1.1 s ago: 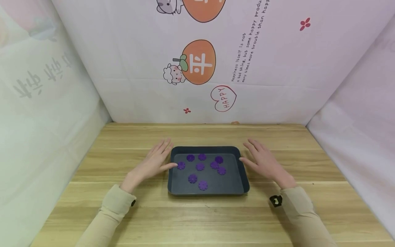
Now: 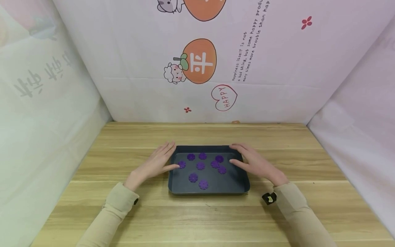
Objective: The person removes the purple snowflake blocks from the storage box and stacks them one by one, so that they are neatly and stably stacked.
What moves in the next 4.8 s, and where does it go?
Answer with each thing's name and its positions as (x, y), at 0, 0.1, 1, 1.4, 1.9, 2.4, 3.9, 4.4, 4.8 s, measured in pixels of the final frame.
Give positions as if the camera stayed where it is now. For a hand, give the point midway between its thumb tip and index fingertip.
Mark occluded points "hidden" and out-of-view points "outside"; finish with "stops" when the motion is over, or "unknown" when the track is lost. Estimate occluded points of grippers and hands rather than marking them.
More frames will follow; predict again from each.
right hand: (234, 154) (233, 155) (229, 159) (229, 163) (227, 166) (227, 169) (226, 170) (228, 169) (230, 166)

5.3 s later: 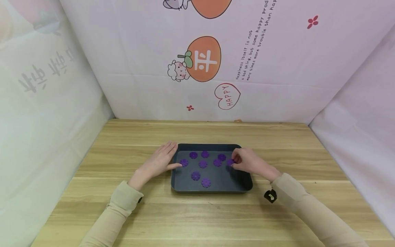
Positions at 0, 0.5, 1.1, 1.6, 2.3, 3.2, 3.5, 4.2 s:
purple snowflake block: (230, 163) (238, 160) (247, 160) (254, 160) (261, 162) (265, 164) stops
right hand: (237, 163) (244, 162) (253, 162) (260, 162) (266, 164) (272, 167) stops

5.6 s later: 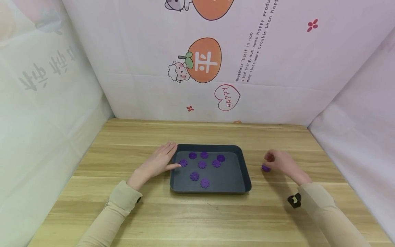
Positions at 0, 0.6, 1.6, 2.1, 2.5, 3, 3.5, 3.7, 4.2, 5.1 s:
right hand: (269, 163) (260, 156) (243, 152) (237, 153) (233, 154) (229, 157) (228, 159) stops

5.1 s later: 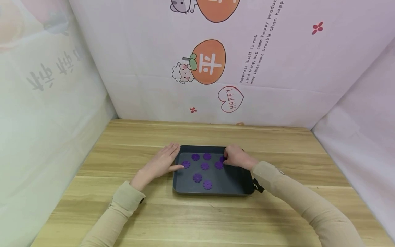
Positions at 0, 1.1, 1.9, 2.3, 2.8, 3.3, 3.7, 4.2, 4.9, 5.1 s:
dark purple snowflake block: (223, 160) (225, 161) (230, 159) (234, 157) (241, 156) (250, 156) (255, 158) (260, 161) (265, 165) (266, 166)
right hand: (229, 160) (231, 162) (236, 159) (240, 157) (248, 157) (256, 158) (260, 160) (265, 163) (271, 168) (272, 168)

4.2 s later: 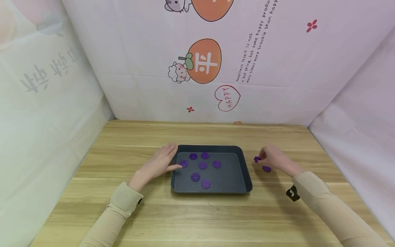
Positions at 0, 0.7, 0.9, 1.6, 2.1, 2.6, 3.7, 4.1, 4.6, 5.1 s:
dark purple snowflake block: (257, 159) (262, 163) (263, 164) (265, 167) stops
right hand: (263, 162) (268, 166) (269, 166) (272, 169) (272, 168) (272, 169) (272, 168) (270, 163) (263, 158) (254, 155)

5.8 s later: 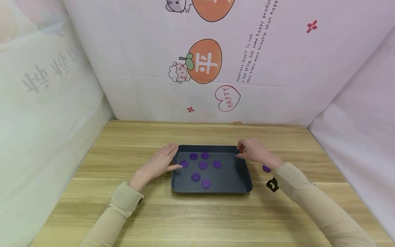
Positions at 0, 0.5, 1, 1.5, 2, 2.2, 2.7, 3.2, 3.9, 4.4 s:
right hand: (242, 154) (234, 155) (228, 158) (224, 160) (221, 164) stops

